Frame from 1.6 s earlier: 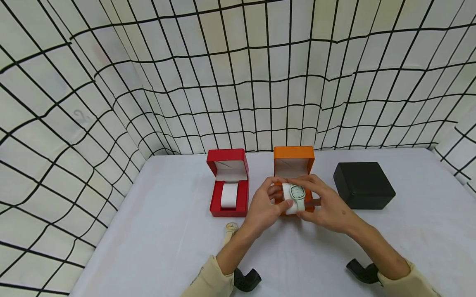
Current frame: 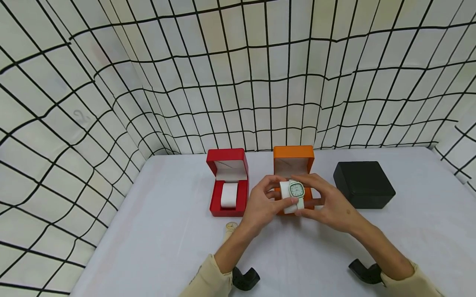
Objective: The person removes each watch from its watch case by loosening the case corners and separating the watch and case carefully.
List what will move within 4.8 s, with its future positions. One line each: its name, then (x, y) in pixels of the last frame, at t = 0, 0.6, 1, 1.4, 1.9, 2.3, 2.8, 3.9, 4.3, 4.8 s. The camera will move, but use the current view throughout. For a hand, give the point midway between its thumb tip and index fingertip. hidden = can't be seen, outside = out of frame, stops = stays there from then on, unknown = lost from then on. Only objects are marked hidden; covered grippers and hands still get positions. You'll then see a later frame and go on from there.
mint green wristwatch: (297, 194) (298, 194) (299, 194) (300, 194) (302, 195) (303, 194) (307, 190) (308, 193) (309, 193) (307, 200)
white watch cushion: (289, 197) (290, 198) (290, 198) (292, 198) (292, 200) (294, 199) (295, 195) (289, 191) (286, 188) (286, 189)
left hand: (282, 189) (284, 189) (284, 190) (285, 190) (285, 191) (285, 188) (285, 186) (280, 181) (275, 178) (274, 179)
right hand: (283, 195) (286, 194) (286, 194) (288, 194) (289, 195) (291, 190) (295, 182) (299, 186) (301, 187) (301, 194)

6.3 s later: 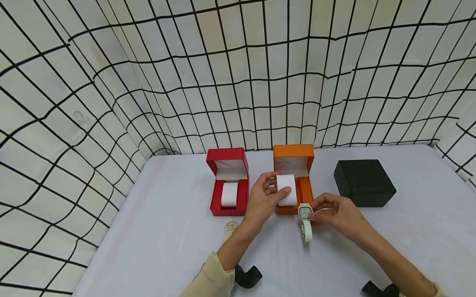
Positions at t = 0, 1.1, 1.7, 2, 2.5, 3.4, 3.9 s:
mint green wristwatch: (306, 219) (301, 231) stops
right hand: (300, 211) (294, 224) (296, 226) (297, 225) (299, 222) (296, 200) (294, 198)

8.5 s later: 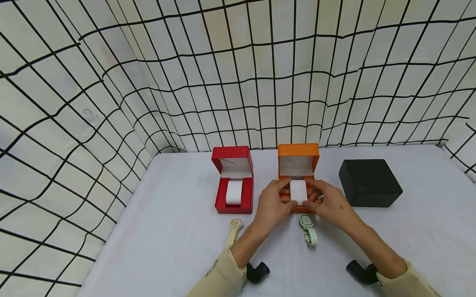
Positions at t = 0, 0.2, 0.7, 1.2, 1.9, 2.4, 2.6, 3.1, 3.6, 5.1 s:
left hand: (284, 190) (284, 190) (284, 190) (284, 190) (284, 189) (286, 191) (287, 190) (294, 189) (303, 193) (312, 198)
right hand: (294, 191) (294, 192) (295, 192) (294, 191) (295, 192) (298, 195) (299, 196) (307, 193) (320, 186) (343, 186)

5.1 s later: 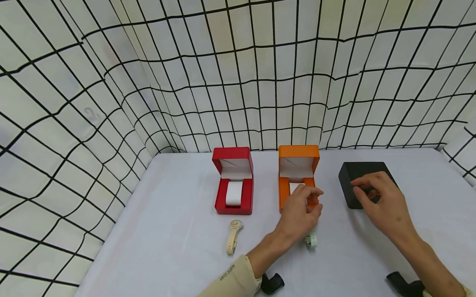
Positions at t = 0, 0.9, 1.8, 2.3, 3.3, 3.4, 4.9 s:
left hand: (312, 199) (321, 202) (326, 205) (333, 207) (338, 204) (339, 203) (348, 196)
right hand: (343, 188) (353, 188) (362, 187) (361, 186) (360, 182) stops

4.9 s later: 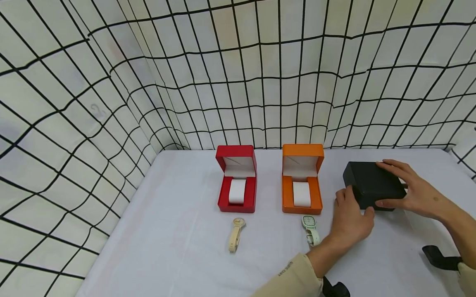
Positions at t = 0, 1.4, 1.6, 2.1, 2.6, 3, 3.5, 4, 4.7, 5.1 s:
right hand: (365, 182) (366, 180) (366, 179) (367, 170) (369, 166) (369, 161) (367, 158) (367, 157) (371, 152) (368, 154)

